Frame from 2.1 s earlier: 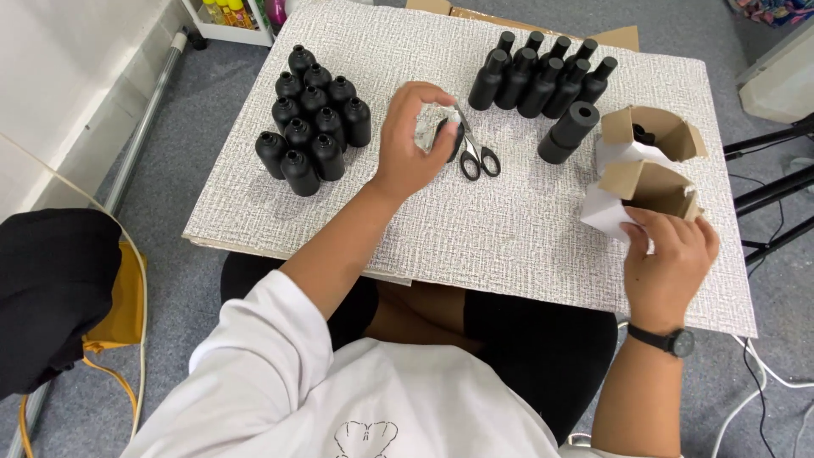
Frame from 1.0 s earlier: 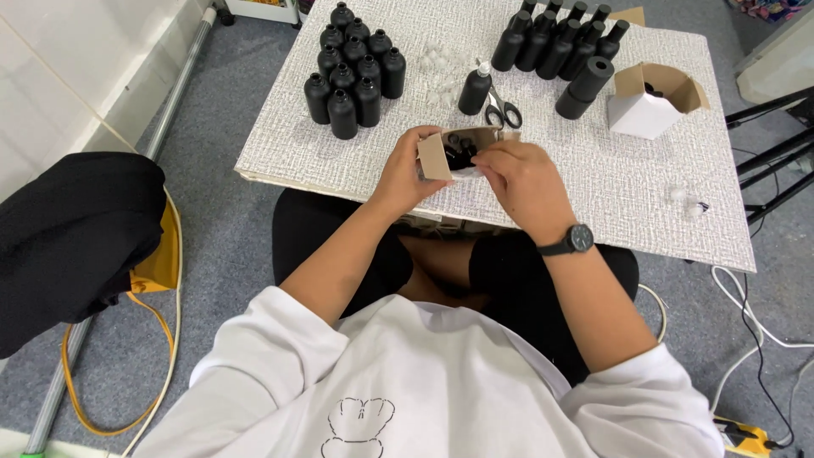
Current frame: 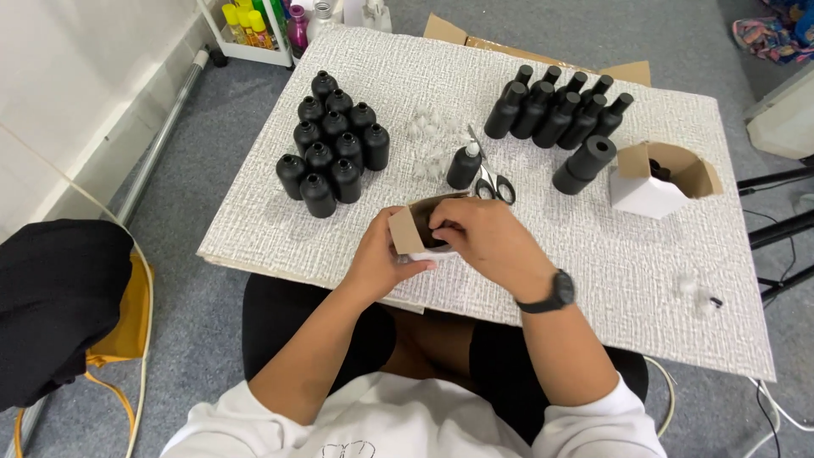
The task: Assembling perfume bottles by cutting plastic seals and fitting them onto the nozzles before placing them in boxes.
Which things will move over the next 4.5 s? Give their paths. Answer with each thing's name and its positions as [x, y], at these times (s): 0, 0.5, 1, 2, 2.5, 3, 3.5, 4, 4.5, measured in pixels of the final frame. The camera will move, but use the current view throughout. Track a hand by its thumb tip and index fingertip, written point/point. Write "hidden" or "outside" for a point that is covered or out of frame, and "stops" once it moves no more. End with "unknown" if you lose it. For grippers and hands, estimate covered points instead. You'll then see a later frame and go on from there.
open white cardboard box: [426, 230] [442, 226] [441, 198] [668, 236] [666, 228] stops
shiny black nozzle collar: hidden [478, 198] [520, 184] hidden hidden [513, 147] [493, 161] [488, 164] [472, 186]
small black spray button: hidden hidden hidden hidden hidden hidden hidden [479, 165] [471, 148]
left hand: [430, 268]/[410, 217] [428, 258]/[412, 200] [433, 242]/[405, 192] [452, 255]/[443, 208] [440, 232]/[435, 203] [487, 141]/[492, 135] [489, 165]/[489, 150] [480, 165]/[481, 150] [470, 152]/[471, 140]
right hand: [440, 231]/[433, 225] [484, 210]/[483, 184] [501, 196]/[499, 173] [677, 271]/[694, 217] [721, 257]/outside [509, 153]/[504, 132] [501, 172]/[498, 167] [497, 174]/[490, 175] [468, 201]/[476, 179]

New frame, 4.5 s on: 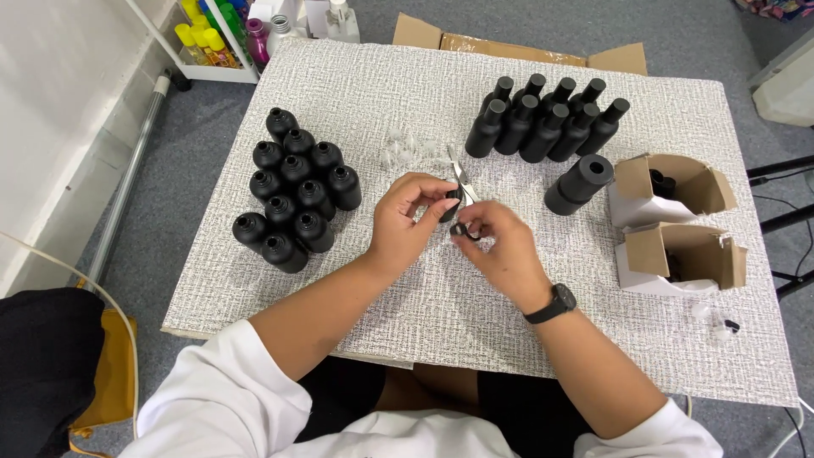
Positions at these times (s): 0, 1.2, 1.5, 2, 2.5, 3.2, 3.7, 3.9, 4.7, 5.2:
black perfume bottle: [444, 210] [444, 210] [444, 194] [442, 197] [427, 178] [431, 184] [431, 184] [431, 184] [424, 185] [420, 184]
small black spray button: [453, 193] [495, 162] [493, 182] [503, 179] [503, 178] [503, 178] [495, 183] [497, 189] stops
left hand: [452, 198]/[452, 185] [450, 198]/[446, 171] [458, 210]/[444, 162] [451, 217]/[445, 175] [439, 186]/[421, 155] [443, 190]/[427, 159] [443, 190]/[425, 159] [445, 191]/[426, 159] [441, 188]/[424, 158] [434, 183]/[422, 156]
right hand: [455, 243]/[463, 218] [495, 169]/[497, 156] [496, 187]/[494, 177] [507, 192]/[503, 175] [494, 190]/[486, 174] [506, 184]/[503, 175] [496, 190]/[505, 164] [497, 192]/[498, 180] [444, 239]/[440, 216] [453, 230]/[452, 208]

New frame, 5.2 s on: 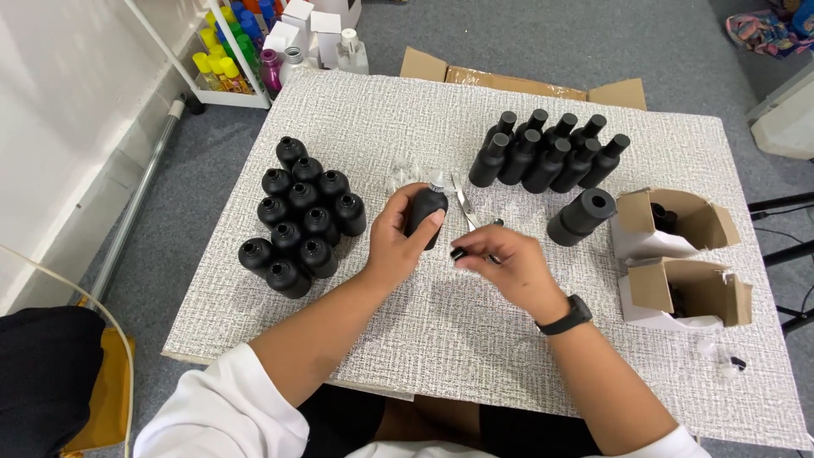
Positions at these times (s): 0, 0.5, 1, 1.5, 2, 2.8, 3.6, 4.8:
black perfume bottle: [426, 216] [436, 224] [445, 234] [449, 240] [448, 243] [449, 249] [447, 240] [442, 232]
black cylindrical pressing tool: [580, 218] [580, 218] [580, 218] [580, 218] [580, 218] [580, 218] [580, 218] [529, 214]
shiny black nozzle collar: [458, 254] [503, 234] [503, 222] [496, 222] [492, 232] [482, 241] [480, 229] [479, 220]
left hand: [439, 215]/[428, 188] [452, 231]/[447, 203] [465, 246]/[459, 208] [465, 255]/[470, 215] [466, 259]/[473, 215] [466, 264]/[471, 229] [465, 256]/[468, 217] [462, 249]/[448, 217]
right hand: [457, 261]/[456, 239] [518, 227]/[514, 232] [511, 223]/[514, 202] [497, 232]/[503, 211] [493, 237]/[496, 222] [482, 247]/[482, 231] [475, 242]/[485, 202] [556, 199]/[556, 192]

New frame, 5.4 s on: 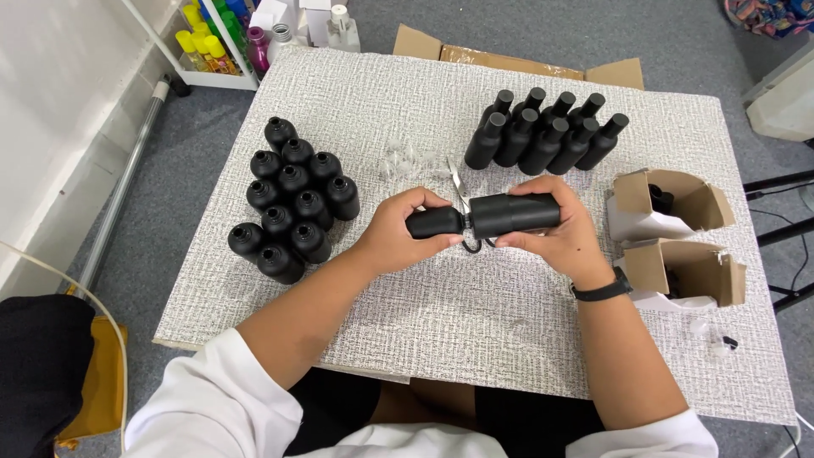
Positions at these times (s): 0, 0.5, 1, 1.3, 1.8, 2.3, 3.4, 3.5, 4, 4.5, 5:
black cylindrical pressing tool: [514, 214] [508, 217] [506, 214] [499, 226] [500, 217] [500, 219] [516, 215] stops
shiny black nozzle collar: [468, 220] [461, 221] [460, 217] [458, 236] [458, 220] [460, 224] [467, 218] [467, 217] [467, 222] [464, 222] [465, 215]
left hand: [457, 239]/[449, 210] [448, 237]/[435, 211] [448, 233]/[434, 209] [446, 251]/[438, 228] [449, 238]/[436, 213] [450, 242]/[439, 215] [436, 210]/[435, 221] [441, 219]/[434, 222] [444, 222]/[437, 216] [444, 226]/[434, 217] [441, 211]/[436, 211]
right hand: [498, 237]/[518, 186] [488, 237]/[518, 195] [485, 230]/[511, 198] [482, 245]/[500, 209] [482, 229]/[506, 202] [483, 227]/[503, 201] [496, 234]/[535, 195] [497, 237]/[536, 195] [490, 230]/[517, 202] [487, 228]/[518, 203] [487, 224]/[525, 202]

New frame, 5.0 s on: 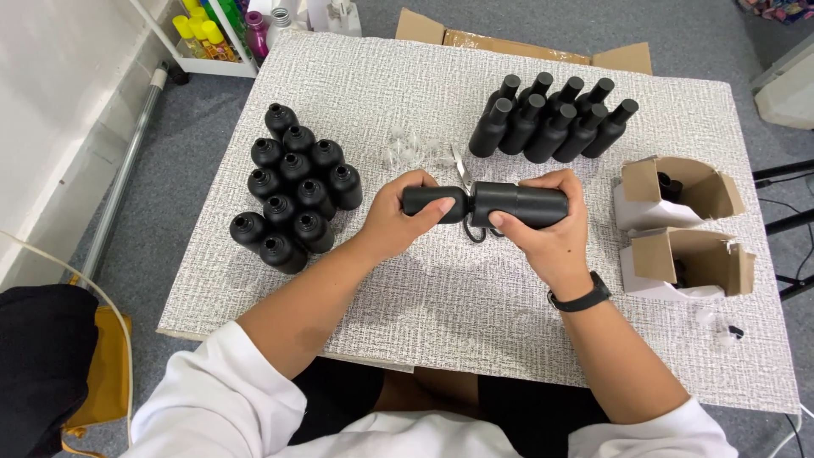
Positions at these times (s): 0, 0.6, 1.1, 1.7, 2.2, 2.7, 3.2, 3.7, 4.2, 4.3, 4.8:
black perfume bottle: [434, 204] [443, 199] [440, 209] [438, 212] [435, 214] [435, 206] [444, 210] [443, 210] [441, 193] [435, 186] [439, 195]
black cylindrical pressing tool: [519, 206] [523, 198] [530, 210] [527, 213] [514, 209] [513, 204] [527, 202] [524, 206] [582, 175] [587, 173] [577, 167]
shiny black nozzle collar: [471, 204] [479, 198] [478, 209] [476, 214] [473, 213] [472, 205] [480, 208] [479, 210] [473, 177] [465, 165] [464, 176]
left hand: [446, 200]/[441, 200] [457, 221]/[455, 175] [449, 219]/[448, 209] [451, 222]/[449, 204] [452, 231]/[446, 202] [452, 227]/[450, 193] [454, 215]/[456, 201] [457, 221]/[455, 200] [460, 212]/[445, 176] [453, 201]/[434, 169] [455, 215]/[435, 178]
right hand: [494, 213]/[532, 190] [508, 198]/[527, 181] [504, 226]/[549, 185] [505, 222]/[543, 189] [505, 211]/[526, 192] [502, 206]/[524, 189] [507, 206]/[533, 184] [506, 208]/[531, 190] [589, 157]/[620, 156] [576, 159]/[615, 151] [519, 175]/[519, 174]

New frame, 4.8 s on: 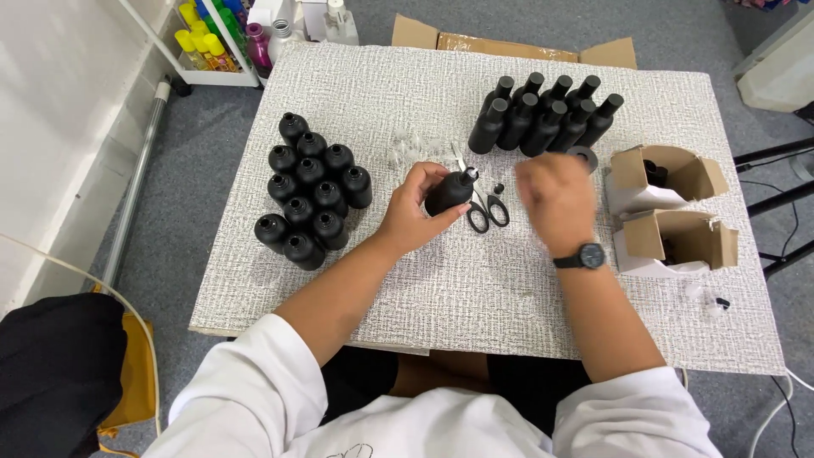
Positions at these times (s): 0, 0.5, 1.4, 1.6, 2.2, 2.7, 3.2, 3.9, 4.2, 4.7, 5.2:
black perfume bottle: [449, 192] [448, 198] [447, 193] [448, 193] [455, 168] [457, 105] [445, 95] [435, 93] [443, 94] stops
shiny black nozzle collar: [471, 174] [473, 183] [470, 177] [473, 177] [482, 144] [504, 89] [491, 85] [484, 80] [491, 81] stops
small black spray button: [499, 188] [491, 188] [494, 183] [503, 179] [493, 126] [528, 68] [512, 77] stops
left hand: [464, 210]/[444, 177] [464, 213]/[449, 179] [464, 206]/[448, 174] [465, 206]/[451, 176] [475, 179]/[461, 147] [483, 117]/[479, 89] [466, 113]/[462, 88] [455, 107]/[456, 87] stops
right hand: [519, 171]/[519, 169] [498, 186]/[494, 185] [492, 191]/[495, 178] [497, 188]/[505, 173] [499, 134]/[494, 117] [530, 81]/[526, 63] [514, 93]/[509, 74] [521, 85]/[512, 71] stops

